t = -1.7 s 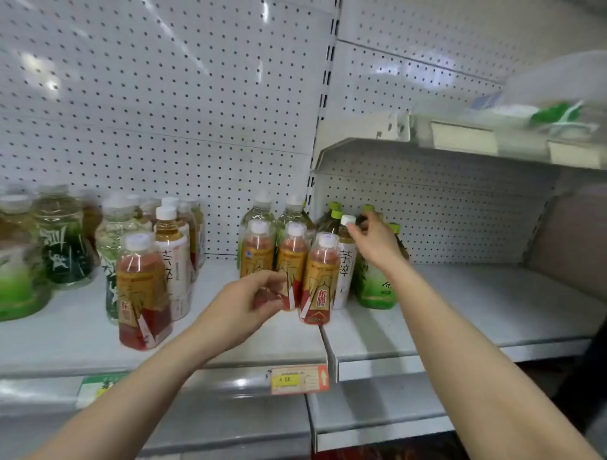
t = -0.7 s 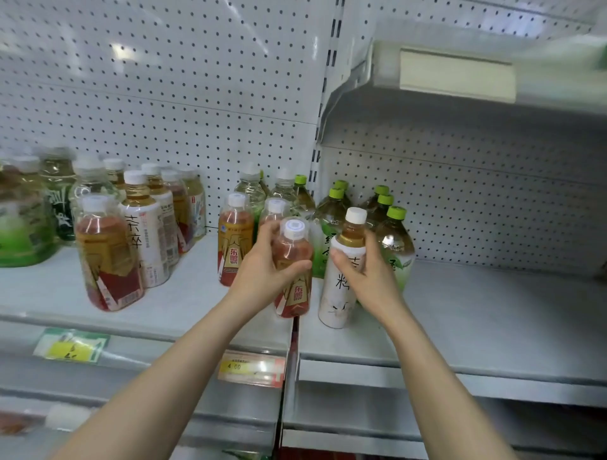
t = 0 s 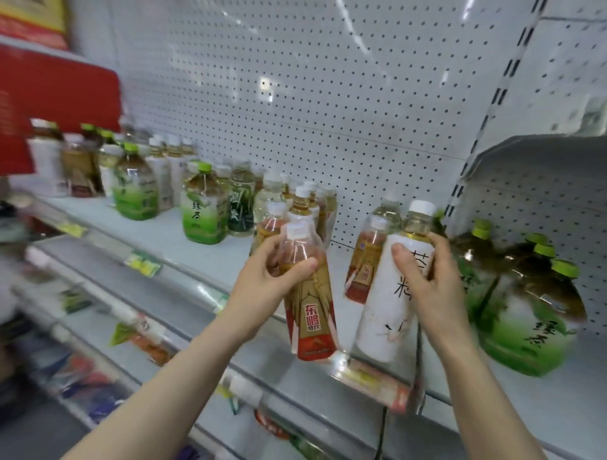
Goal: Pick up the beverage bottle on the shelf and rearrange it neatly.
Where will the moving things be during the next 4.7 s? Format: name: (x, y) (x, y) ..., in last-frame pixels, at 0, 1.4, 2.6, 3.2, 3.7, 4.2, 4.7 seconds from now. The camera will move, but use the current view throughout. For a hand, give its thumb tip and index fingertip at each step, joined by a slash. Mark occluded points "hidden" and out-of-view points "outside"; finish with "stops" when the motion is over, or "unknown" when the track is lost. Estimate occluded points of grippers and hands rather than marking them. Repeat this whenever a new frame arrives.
white-label tea bottle: (396, 286) (135, 179) (169, 174) stops
red and gold energy drink bottle: (306, 294) (41, 178) (60, 170) (99, 182) (170, 195) (160, 164) (182, 176)
yellow Tea Pi bottle: hidden hidden (114, 160) (114, 160) (186, 192) (137, 194) (127, 190)
left hand: (313, 266)/(297, 237) (43, 160)/(50, 152) (56, 153)/(76, 147) (83, 156)/(108, 150) (192, 176)/(200, 173) (144, 180)/(155, 174) (134, 177)/(147, 166)
right hand: (399, 249)/(408, 235) (111, 150)/(133, 143) (155, 158)/(168, 156) (77, 176)/(114, 171) (149, 184)/(177, 170) (138, 146)/(172, 135) (164, 161)/(195, 147)

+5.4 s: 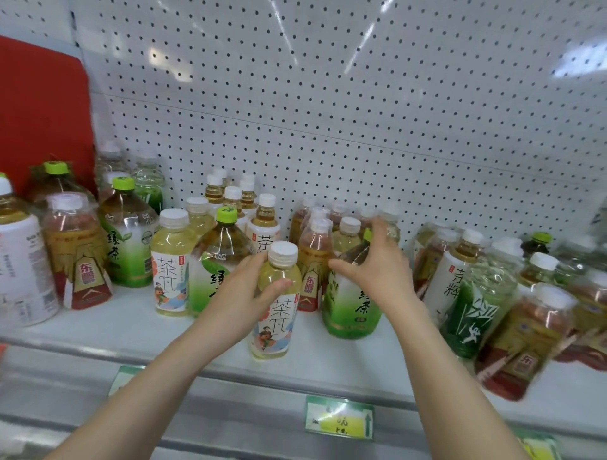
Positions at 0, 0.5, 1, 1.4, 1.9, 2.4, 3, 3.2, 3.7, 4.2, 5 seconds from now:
yellow Tea Pi bottle: (276, 302) (276, 303) (276, 302) (275, 305) (273, 306) (425, 339) (556, 364) (583, 362) (580, 378) (548, 391) (569, 390)
large green tea bottle: (354, 289) (398, 303) (415, 298) stops
yellow Tea Pi bottle: (345, 242) (345, 242) (342, 267) (343, 307) (361, 309) outside outside outside outside outside (597, 318)
white-label tea bottle: (537, 272) (537, 272) (537, 272) (537, 272) (537, 272) (537, 272) (537, 272) (537, 272) (537, 272) (537, 272) (536, 301)
left hand: (291, 278)/(282, 246) (290, 282)/(281, 247) (288, 282)/(276, 249) (287, 284)/(277, 251) (286, 299)/(270, 256) (435, 320)/(417, 279) (587, 349)/(536, 304) outside/(570, 304) outside/(553, 318) (578, 372)/(521, 329) (596, 368)/(548, 328)
right hand: (330, 258)/(369, 220) (378, 266)/(416, 233) (354, 237)/(349, 226) (341, 259)/(345, 244) (343, 295)/(371, 266) (594, 347)/(602, 318) outside outside outside (579, 314)/(583, 292) (544, 272)/(528, 261)

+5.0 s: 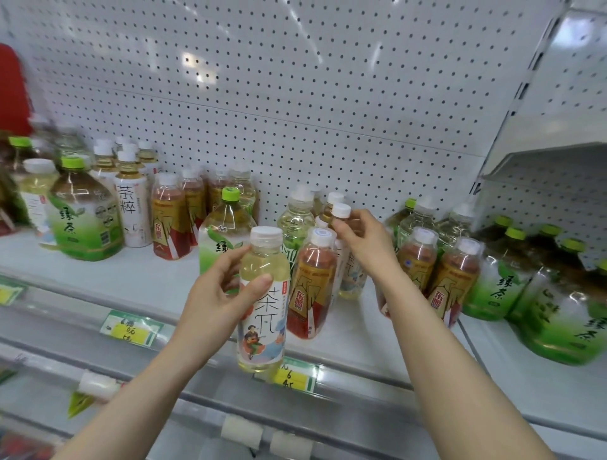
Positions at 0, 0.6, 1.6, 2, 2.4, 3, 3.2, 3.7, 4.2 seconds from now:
yellow Tea Pi bottle: (264, 300) (307, 318) (370, 279) (370, 279) (370, 279) (370, 279) (370, 279) (370, 279) hidden
white-label tea bottle: (339, 248) (411, 293) (450, 301) (358, 282) (276, 266) (276, 224) (267, 215) (52, 237) outside
white-label tea bottle: (330, 209) (330, 209) (330, 209) (330, 209) (331, 222) (397, 170) (373, 186) (133, 225) (62, 213)
left hand: (272, 277)/(256, 247) (325, 303)/(304, 262) (417, 290)/(390, 243) (375, 301)/(362, 274) (289, 279)/(285, 262) (292, 226)/(289, 221) (269, 218)/(281, 212) (25, 227)/(49, 211) outside
right hand: (333, 218)/(341, 212) (429, 247)/(436, 245) (462, 256)/(463, 248) (390, 194)/(373, 208) (316, 205)/(329, 215) (411, 83)/(398, 99) (385, 85)/(364, 110) (148, 139)/(156, 155) (74, 157)/(87, 161)

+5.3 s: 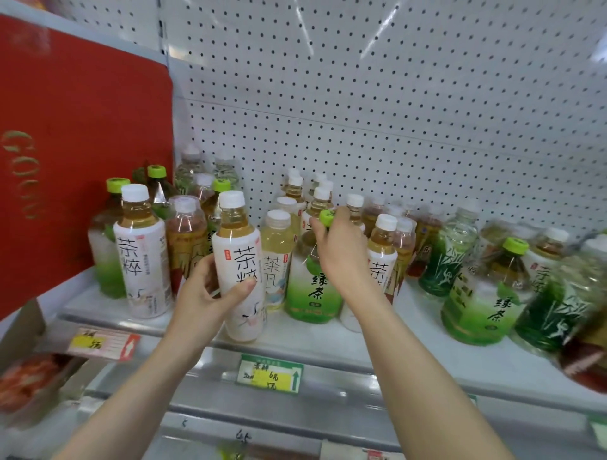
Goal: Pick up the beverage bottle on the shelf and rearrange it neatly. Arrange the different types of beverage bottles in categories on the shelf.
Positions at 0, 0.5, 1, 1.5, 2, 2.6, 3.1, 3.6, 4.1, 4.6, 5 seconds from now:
white-label tea bottle: (239, 268) (235, 265) (306, 270) (331, 267) (306, 262) stops
white-label tea bottle: (377, 267) (377, 267) (377, 267) (377, 267) (369, 276) (342, 262) stops
large green tea bottle: (314, 272) (313, 283) (419, 291) stops
yellow Tea Pi bottle: (276, 261) (276, 261) (276, 261) (276, 261) (274, 259) (249, 270) (265, 221) (354, 242) (352, 286) (460, 325) outside
yellow Tea Pi bottle: (288, 213) (288, 213) (288, 213) (288, 213) (288, 213) (288, 213) (284, 228) (281, 241) (247, 247) (368, 299) (570, 344)
left hand: (252, 286)/(235, 253) (249, 284)/(231, 253) (323, 291)/(301, 259) (348, 284)/(326, 249) (296, 261)/(266, 233) (270, 272)/(246, 237) (281, 202)/(256, 184) (303, 224)/(287, 205) (264, 236)/(237, 201) (385, 281)/(367, 246) outside/(553, 289)
right hand: (314, 215)/(330, 218) (280, 285)/(325, 231) (393, 276)/(433, 236) (393, 278)/(445, 243) (362, 239)/(389, 207) (341, 197)/(356, 184) (249, 255)/(266, 210) (341, 255)/(358, 232) (339, 280)/(353, 263) (451, 309)/(448, 293) outside

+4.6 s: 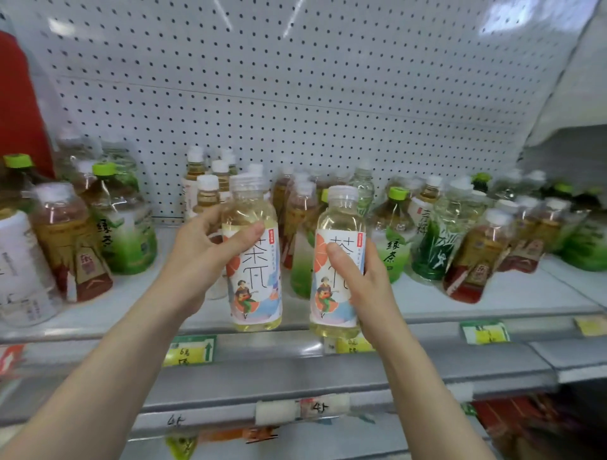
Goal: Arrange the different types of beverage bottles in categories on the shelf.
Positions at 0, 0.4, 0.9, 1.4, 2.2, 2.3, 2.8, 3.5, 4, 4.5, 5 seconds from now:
yellow Tea Pi bottle: (339, 264) (565, 270) (600, 250) (551, 252) hidden hidden hidden hidden hidden hidden hidden
yellow Tea Pi bottle: (252, 254) (419, 263) (465, 260) (467, 260) (495, 269) (513, 267) (533, 257) (504, 249) stops
red and gold energy drink bottle: (477, 257) (477, 257) (477, 257) (477, 257) (477, 257) (477, 257) (478, 258) (456, 263) (447, 262) (450, 257) (362, 312)
red and gold energy drink bottle: hidden (552, 230) (552, 230) (552, 230) (552, 230) (552, 230) (552, 230) (556, 232) (549, 244) (590, 255) (517, 261)
left hand: (259, 233)/(251, 206) (450, 250)/(416, 222) (510, 248)/(456, 217) (510, 246)/(451, 220) (540, 257)/(500, 231) (550, 259)/(514, 227) (517, 249)/(483, 205) (497, 253)/(470, 219) (498, 269)/(453, 244) (493, 249)/(456, 236) (410, 289)/(352, 272)
right hand: (328, 250)/(333, 240) (502, 260)/(495, 249) (556, 240)/(561, 227) (511, 253)/(512, 232) (541, 224)/(531, 215) (562, 231)/(533, 219) (546, 228)/(542, 219) (554, 215)/(577, 204) (551, 239)/(556, 238) (604, 244)/(577, 223) (493, 243)/(493, 215)

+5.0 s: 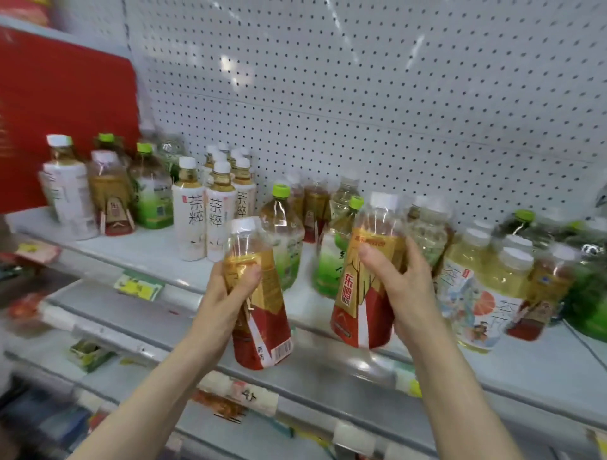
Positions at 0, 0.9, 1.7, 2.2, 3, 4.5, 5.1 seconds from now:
large green tea bottle: (339, 248) (339, 248) (339, 248) (339, 248) (339, 248) (338, 244) (459, 365)
large green tea bottle: (282, 237) (282, 237) (278, 239) (276, 239) (239, 238) (252, 229) (336, 286)
red and gold energy drink bottle: (256, 296) (212, 217) (226, 224) (292, 249) (282, 228) (291, 224) (291, 224)
red and gold energy drink bottle: (369, 272) (300, 198) (248, 170) (248, 170) hidden hidden hidden
left hand: (259, 270)/(251, 254) (221, 208)/(228, 193) (242, 220)/(257, 210) (293, 238)/(273, 197) (241, 247)/(240, 194) (253, 241)/(238, 198) (327, 305)/(328, 235)
right hand: (360, 250)/(381, 224) (305, 217)/(312, 181) (245, 186)/(253, 190) (308, 215)/(326, 210) (293, 217)/(305, 188) (321, 228)/(365, 211) (439, 334)/(527, 317)

